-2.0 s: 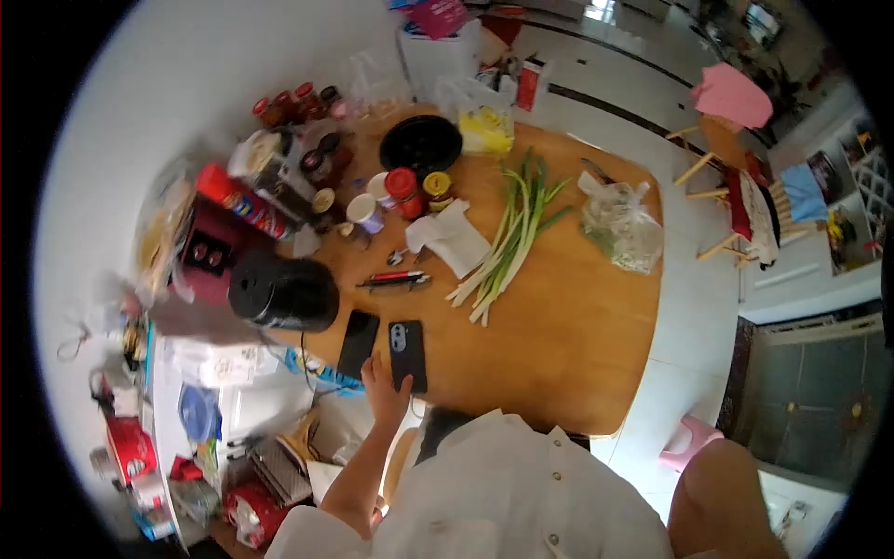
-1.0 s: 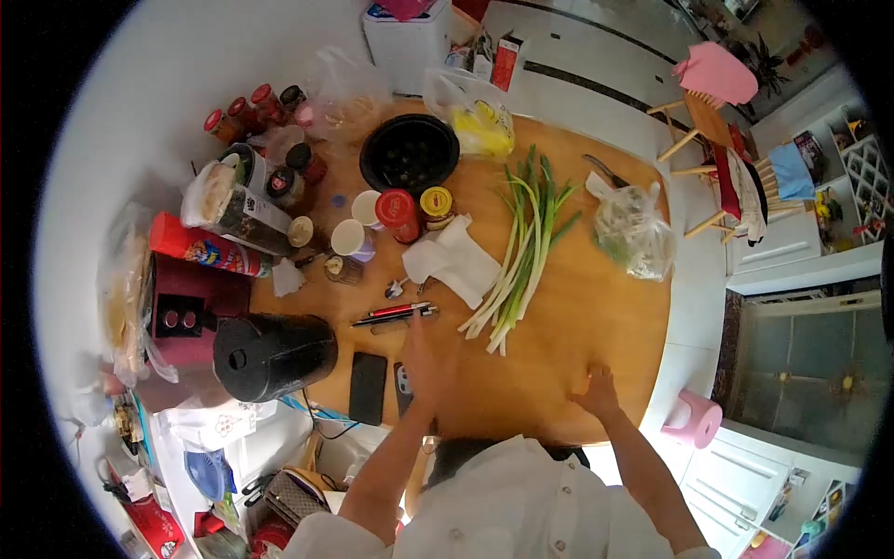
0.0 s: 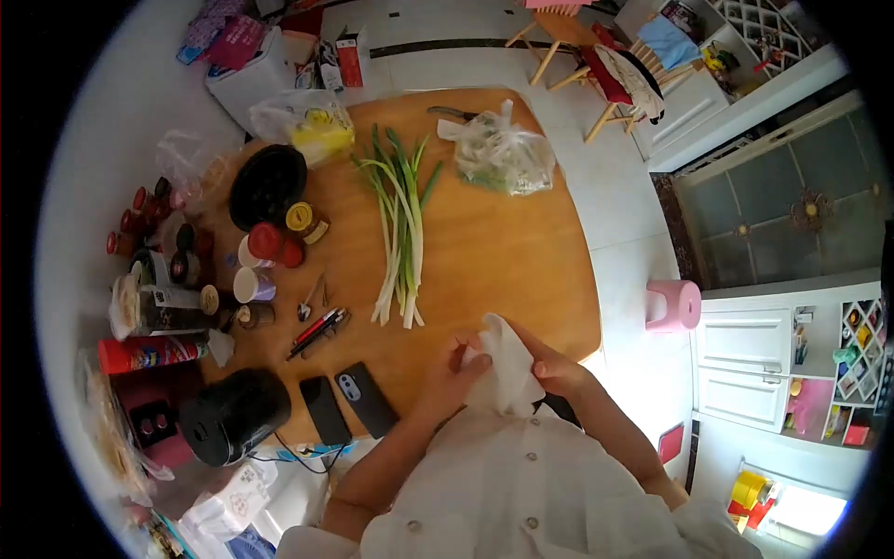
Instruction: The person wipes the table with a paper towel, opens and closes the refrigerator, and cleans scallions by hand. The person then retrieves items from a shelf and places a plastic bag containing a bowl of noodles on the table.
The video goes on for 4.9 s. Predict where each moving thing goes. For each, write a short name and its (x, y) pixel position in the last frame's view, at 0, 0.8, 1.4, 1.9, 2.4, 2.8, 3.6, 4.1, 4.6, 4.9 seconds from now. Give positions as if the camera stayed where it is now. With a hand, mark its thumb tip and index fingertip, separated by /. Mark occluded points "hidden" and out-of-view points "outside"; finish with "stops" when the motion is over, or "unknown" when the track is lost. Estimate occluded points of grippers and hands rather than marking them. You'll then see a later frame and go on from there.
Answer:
white paper towel: (506, 366) (545, 315) (525, 256) (505, 250) (487, 244) (467, 294) (522, 339) (528, 283) (507, 289) (506, 288)
left hand: (488, 364)/(481, 349) (424, 398)/(413, 384) (435, 389)/(431, 379) (455, 399)/(447, 390) (431, 410)/(414, 396) (393, 403)/(352, 393) (386, 417)/(347, 397) (376, 390)/(345, 368) (329, 302)/(305, 286) (318, 299)/(311, 284)
right hand: (529, 367)/(497, 320) (518, 336)/(531, 302) (505, 269)/(506, 242) unknown

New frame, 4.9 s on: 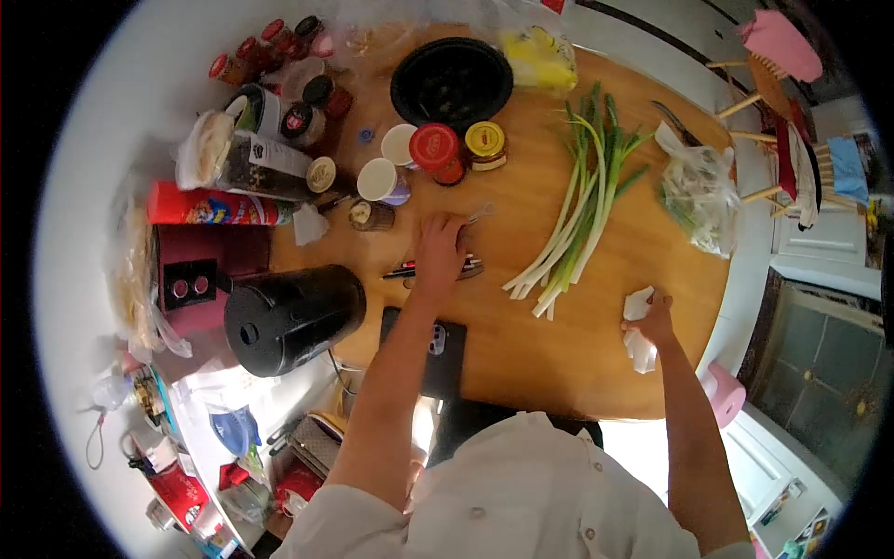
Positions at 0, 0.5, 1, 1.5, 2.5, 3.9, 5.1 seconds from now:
metal spoon: (465, 224) (419, 214) (407, 207) (399, 224) stops
small metal clip: (460, 231) (460, 231) (460, 231) (444, 219) (427, 199) stops
bunch of red and black pens: (426, 268) (426, 268) (426, 268) (426, 268) (428, 251) (406, 256) (406, 256)
folded flatbread in small clear bag: (205, 148) (205, 148) (205, 148) (205, 148) (205, 148) (205, 153) (452, 299)
left hand: (461, 240)/(461, 220) (417, 233)/(419, 221) (424, 245)/(416, 223) (438, 222)/(437, 209) (443, 267)/(436, 239) (192, 224)/(144, 196) (377, 344)/(391, 318)
right hand: (624, 327)/(650, 294) (625, 328)/(650, 296) (625, 328)/(649, 296) (625, 328)/(651, 292) (625, 328)/(650, 294) (627, 326)/(653, 293) (535, 363)/(531, 321)

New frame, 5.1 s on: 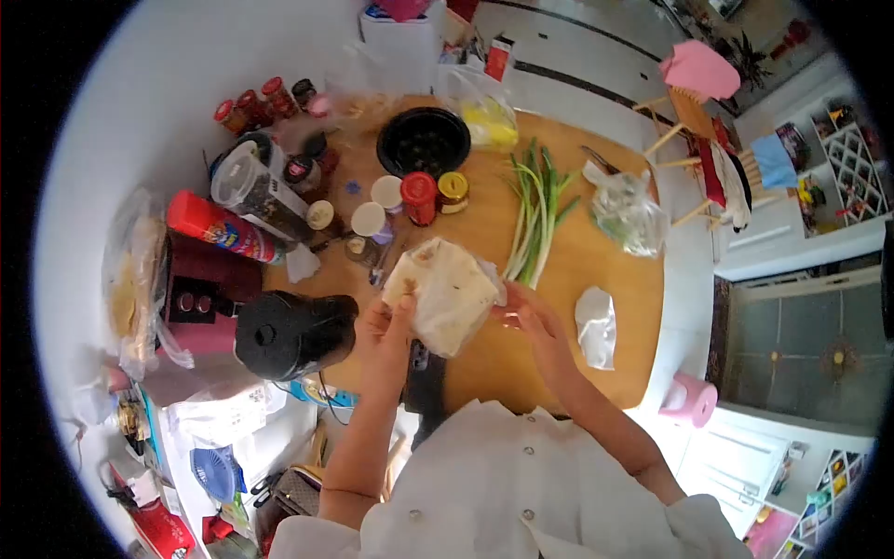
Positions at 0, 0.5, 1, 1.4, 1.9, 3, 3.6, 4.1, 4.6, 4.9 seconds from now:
folded flatbread in small clear bag: (443, 295) (480, 343) (496, 365) (523, 359) (547, 376) stops
left hand: (407, 298)/(413, 285) (462, 349)/(459, 332) (484, 360)/(484, 348) (453, 384)/(428, 360) (438, 396)/(404, 366) (446, 396)/(407, 373) (449, 376)/(409, 358) (451, 366)/(410, 360) stops
right hand: (517, 312)/(507, 291) (496, 345)/(492, 325) (504, 353)/(498, 349) (532, 352)/(527, 351) (552, 376)/(555, 366) stops

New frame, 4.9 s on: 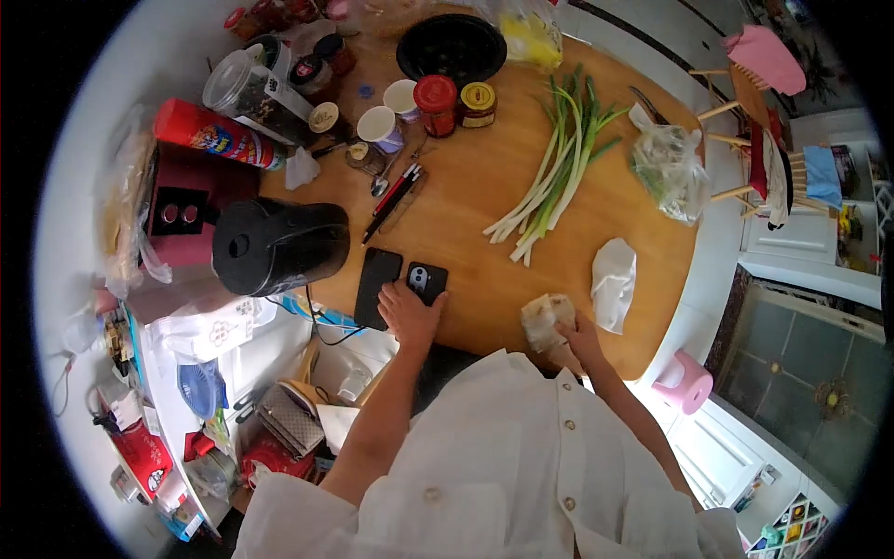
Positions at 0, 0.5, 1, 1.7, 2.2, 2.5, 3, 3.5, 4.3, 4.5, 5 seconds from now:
folded flatbread in small clear bag: (549, 323) (547, 322) (540, 319) (543, 317) (547, 354) (539, 372) (605, 392) (661, 493) outside outside outside
left hand: (442, 296)/(399, 283) (444, 297)/(403, 284) (445, 334)/(404, 319) (447, 347)/(406, 319) (533, 350)/(534, 318) (542, 369)/(542, 358) (625, 422)/(621, 413) (664, 493)/(662, 485) outside outside outside
right hand: (558, 325)/(560, 315) (558, 327)/(560, 313) (556, 328)/(561, 320) (556, 332)/(559, 316) (562, 371)/(559, 351) (556, 395)/(551, 377) (609, 405)/(608, 391) (662, 512)/(663, 503) outside outside outside

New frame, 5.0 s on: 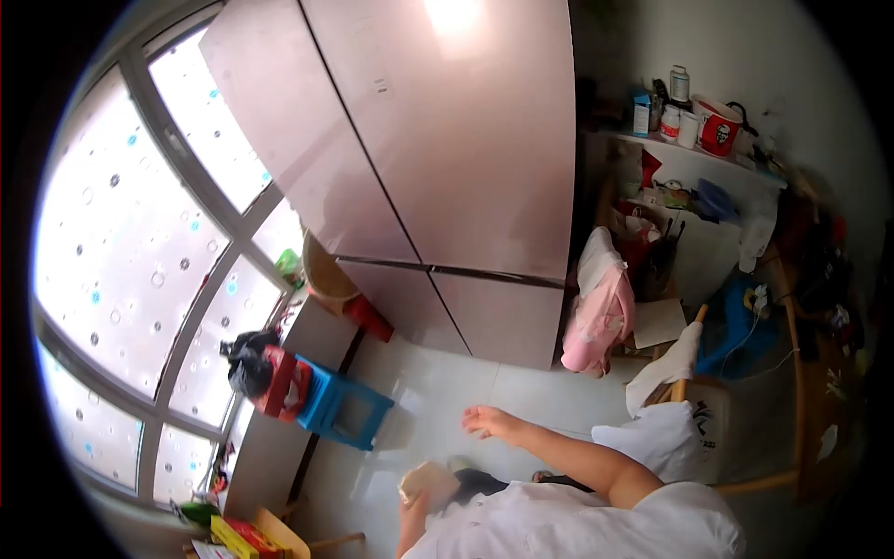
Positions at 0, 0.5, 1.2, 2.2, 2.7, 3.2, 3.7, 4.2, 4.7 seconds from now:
folded flatbread in small clear bag: (429, 485) (344, 375) (363, 314) (450, 150) (436, 68) stops
pinkish refrigerator door with display panel and egg rack: (461, 140) (452, 99) (448, 96) (706, 131) (712, 139) (647, 114) (474, 44) (493, 33) (515, 54)
left hand: (426, 491)/(422, 484) (340, 368)/(342, 367) (345, 313)/(349, 309) (430, 156)/(437, 155) (426, 57)/(426, 57) (406, 264)/(388, 217) (412, 354)/(405, 289) (399, 373)/(404, 330) (411, 383)/(416, 347)
right hand: (465, 421)/(461, 416) (450, 266)/(458, 260) (459, 333)/(466, 320) (630, 405)/(634, 388) (628, 418)/(634, 399) (578, 387)/(587, 382) (540, 355)/(555, 353) (529, 374)/(548, 373) (535, 402)/(555, 398)

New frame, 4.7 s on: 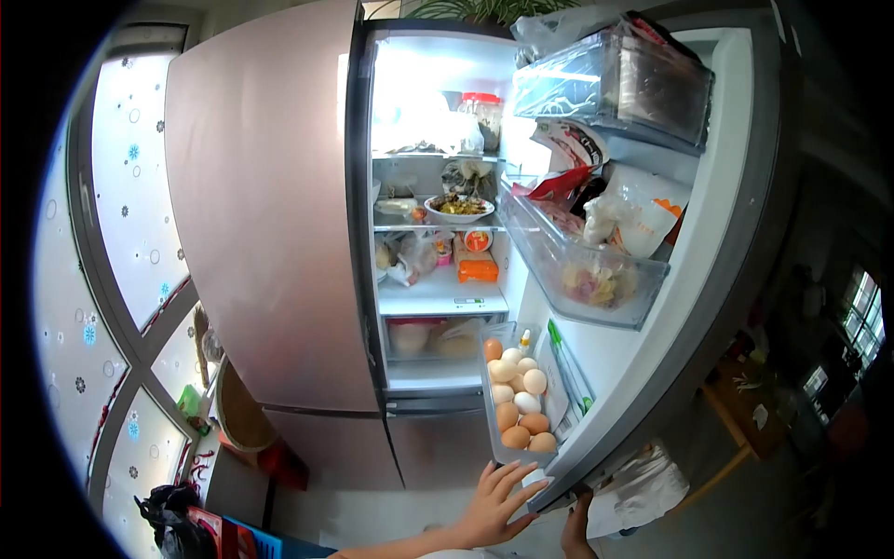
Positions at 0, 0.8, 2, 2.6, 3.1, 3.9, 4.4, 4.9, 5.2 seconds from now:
pinkish refrigerator door with display panel and egg rack: (650, 259) (650, 277) (656, 292) (631, 296) (630, 294) (610, 286) (549, 313) (438, 272) (463, 235)
plain pinkish refrigerator door: (268, 217) (268, 217) (238, 206) (177, 258) (159, 276) (155, 276) (202, 265) (237, 233) (237, 233)
left hand: (535, 515)/(545, 482) (455, 280)/(447, 254) (363, 415)/(364, 412) (311, 485)/(314, 483) (263, 501)/(273, 493) (282, 502)/(288, 501) (324, 495)/(322, 488) (406, 464)/(351, 429) (401, 409)/(352, 385)
right hand: (586, 491)/(584, 486) (581, 484)/(584, 478) (606, 490)/(606, 486) (601, 486)/(604, 481) (605, 485)/(606, 480) (579, 503)/(573, 496) (511, 543)/(516, 524) (509, 542)/(495, 536) outside

